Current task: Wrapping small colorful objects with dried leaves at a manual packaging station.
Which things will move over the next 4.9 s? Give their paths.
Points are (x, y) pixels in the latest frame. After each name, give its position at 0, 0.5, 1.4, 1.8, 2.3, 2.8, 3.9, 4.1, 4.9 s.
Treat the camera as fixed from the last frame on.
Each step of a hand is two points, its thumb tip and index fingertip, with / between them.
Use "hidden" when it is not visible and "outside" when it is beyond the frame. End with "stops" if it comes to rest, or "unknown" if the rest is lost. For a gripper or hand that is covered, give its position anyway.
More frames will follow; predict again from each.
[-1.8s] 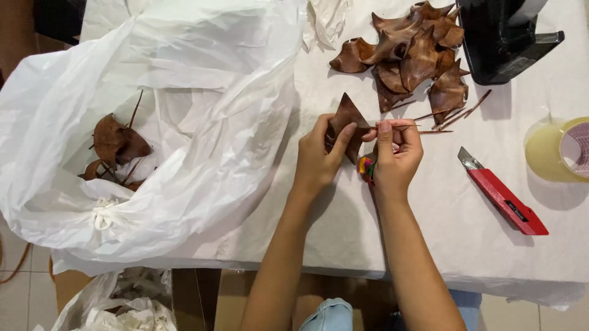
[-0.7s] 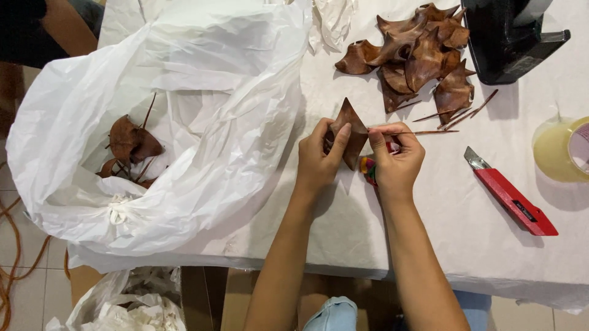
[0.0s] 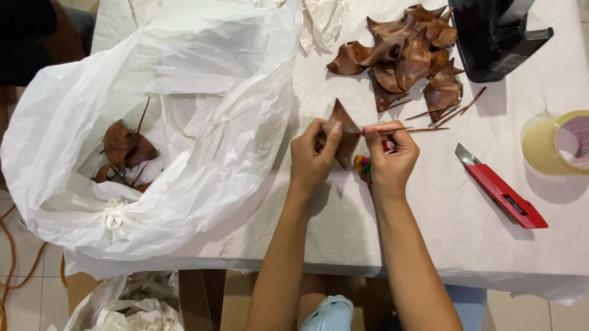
thin brown wooden stick: (387, 131) (393, 115) (387, 121) (368, 123) (372, 121) (376, 123) (366, 131) (366, 132) (357, 130)
small multicolored cloth: (364, 166) (366, 166) (371, 149) (351, 138) (357, 131) (360, 131) (354, 140) (354, 141) (360, 136)
left hand: (339, 125)/(334, 138) (343, 128)/(330, 134) (341, 129)/(343, 131) (341, 133)/(347, 130) (349, 137)/(362, 124) (367, 149)/(358, 118) (350, 138)/(357, 136) (350, 137)/(357, 134) (350, 147)/(352, 119)
right hand: (363, 123)/(367, 133) (393, 116)/(375, 138) (380, 151)/(395, 125) (350, 137)/(364, 137) (360, 129)/(371, 129) (367, 129)/(369, 127) (375, 123)/(371, 131) (377, 123)/(375, 132) (376, 123)/(372, 126)

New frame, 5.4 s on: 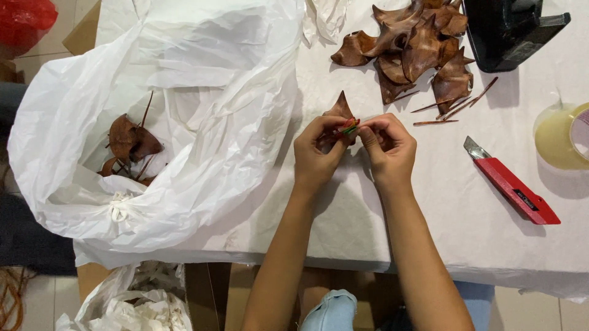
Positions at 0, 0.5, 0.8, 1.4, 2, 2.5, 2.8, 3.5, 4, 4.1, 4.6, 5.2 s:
thin brown wooden stick: (361, 126) (358, 119) (359, 121) (362, 119) (380, 114) (366, 123) (358, 122) (342, 120) (329, 119) (328, 118) (340, 119) (342, 120)
small multicolored cloth: (350, 127) (323, 117) (331, 120) (326, 115) (348, 121) (354, 125) (349, 127) (358, 130) (382, 122) (381, 121) (360, 121) (362, 135)
left hand: (355, 134)/(350, 120) (333, 120)/(324, 115) (341, 124)/(331, 120) (335, 118)/(328, 112) (342, 136)/(335, 111) (356, 139)/(347, 123) (346, 128)/(348, 127) (348, 126)/(350, 127) (330, 119)/(330, 121) (320, 116)/(323, 122) (330, 118)/(330, 130) (347, 127)/(348, 129)
right hand: (357, 122)/(359, 125) (394, 114)/(388, 120) (372, 118)/(369, 118) (382, 117)/(381, 122) (408, 117)/(404, 117) (362, 121)/(362, 123) (344, 138)/(351, 106) (357, 126)/(364, 120) (390, 115)/(396, 112) (391, 113)/(397, 111) (361, 122)/(369, 106) (348, 124)/(346, 121)

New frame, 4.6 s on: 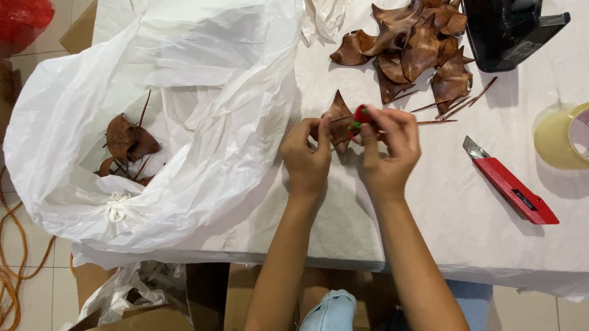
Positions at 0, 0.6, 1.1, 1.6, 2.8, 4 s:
thin brown wooden stick: (340, 119) (341, 120) (343, 122) hidden (337, 113) (356, 134)
small multicolored cloth: (360, 121) (362, 135) (370, 124) (360, 124) (362, 121) (364, 140)
left hand: (329, 118)/(329, 130) (347, 127)/(347, 129) (324, 119)/(325, 122) (342, 124)/(344, 127) (333, 121)/(342, 141) (352, 130)/(351, 139)
right hand: (361, 122)/(368, 106) (348, 124)/(346, 121) (371, 119)/(374, 110) (356, 127)/(346, 120) (362, 125)/(371, 103) (368, 128)/(366, 131)

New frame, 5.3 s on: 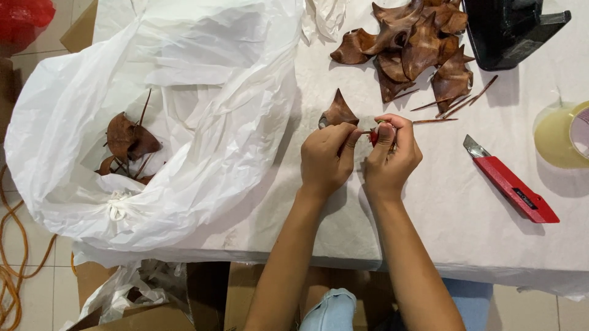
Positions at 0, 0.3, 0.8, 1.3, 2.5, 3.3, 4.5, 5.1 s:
thin brown wooden stick: (364, 132) (342, 120) (350, 124) (358, 129) (346, 125) (314, 116) (367, 125) (364, 131)
small multicolored cloth: (376, 135) (391, 126) (381, 127) (371, 128) (356, 126) (365, 127) (387, 126) (380, 129)
left hand: (358, 130)/(358, 139) (325, 122)/(330, 134) (341, 127)/(348, 138) (351, 125)/(350, 137) (340, 123)/(343, 131) (317, 116)/(329, 112) (353, 135)/(361, 137) (358, 134)/(358, 136)
right hand: (386, 119)/(375, 121) (401, 120)/(393, 112) (344, 127)/(341, 115) (371, 126)/(367, 126) (362, 125)/(353, 120) (362, 125)/(361, 121) (395, 116)/(403, 113) (379, 116)/(386, 114)

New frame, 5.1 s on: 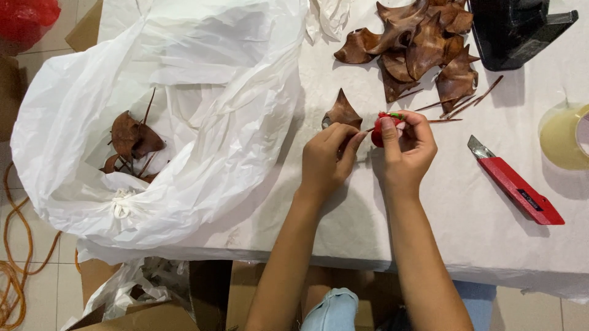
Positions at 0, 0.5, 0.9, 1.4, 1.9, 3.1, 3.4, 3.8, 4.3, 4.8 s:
thin brown wooden stick: (368, 131) (363, 117) (359, 117) (353, 117) hidden hidden (360, 125) (375, 125) (387, 115) (401, 104)
small multicolored cloth: (384, 129) (386, 121) (358, 125) (394, 126) (357, 128) (367, 128) (373, 130) (395, 132) (415, 135) (420, 133)
left hand: (362, 134)/(362, 136) (352, 126)/(351, 127) (349, 126)/(352, 124) (334, 120)/(337, 120) (353, 127)/(355, 125) (349, 127)/(356, 134) (358, 133)/(362, 134) (355, 133)/(363, 131) (330, 120)/(331, 116) (367, 135)/(335, 105)
right hand: (382, 116)/(390, 114) (374, 118)/(384, 112) (361, 125)/(355, 117) (399, 121)/(396, 118) (360, 128)/(352, 122) (365, 126)/(366, 112) (360, 128)/(360, 123) (393, 118)/(390, 120) (424, 116)/(424, 114) (427, 119)/(443, 106)

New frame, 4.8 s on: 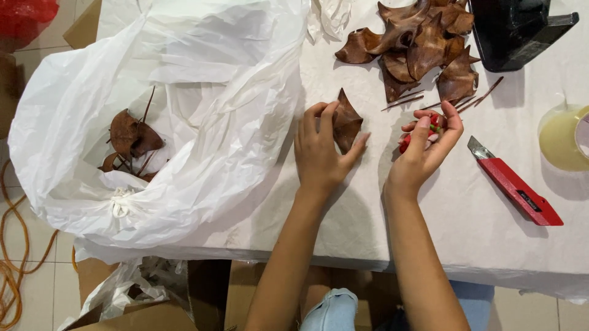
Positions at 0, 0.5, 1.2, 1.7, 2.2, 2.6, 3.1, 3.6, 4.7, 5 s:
brown ray-shaped wooden piece: (345, 122) (350, 132) (348, 137) (348, 143) (345, 144) (346, 147) (357, 142) (355, 144) stops
small multicolored cloth: (421, 132) (413, 129) (358, 132) (364, 103) (355, 118) (364, 126) (369, 103) (364, 130) (351, 110) (362, 116)
left hand: (368, 134)/(336, 104) (360, 147)/(342, 107) (356, 161)/(347, 111) (361, 160)/(349, 112) (358, 162)/(344, 111) (360, 162)/(354, 118) (365, 159)/(354, 122) (363, 158)/(354, 118) (360, 161)/(354, 115) (361, 159)/(358, 118)
right hand: (429, 118)/(444, 106) (410, 116)/(444, 112) (354, 142)/(359, 142) (363, 116)/(366, 114) (365, 135)/(354, 133) (365, 141)/(358, 133) (372, 121)/(371, 113) (371, 144)/(366, 142) (361, 129)/(356, 121) (365, 137)/(363, 135)

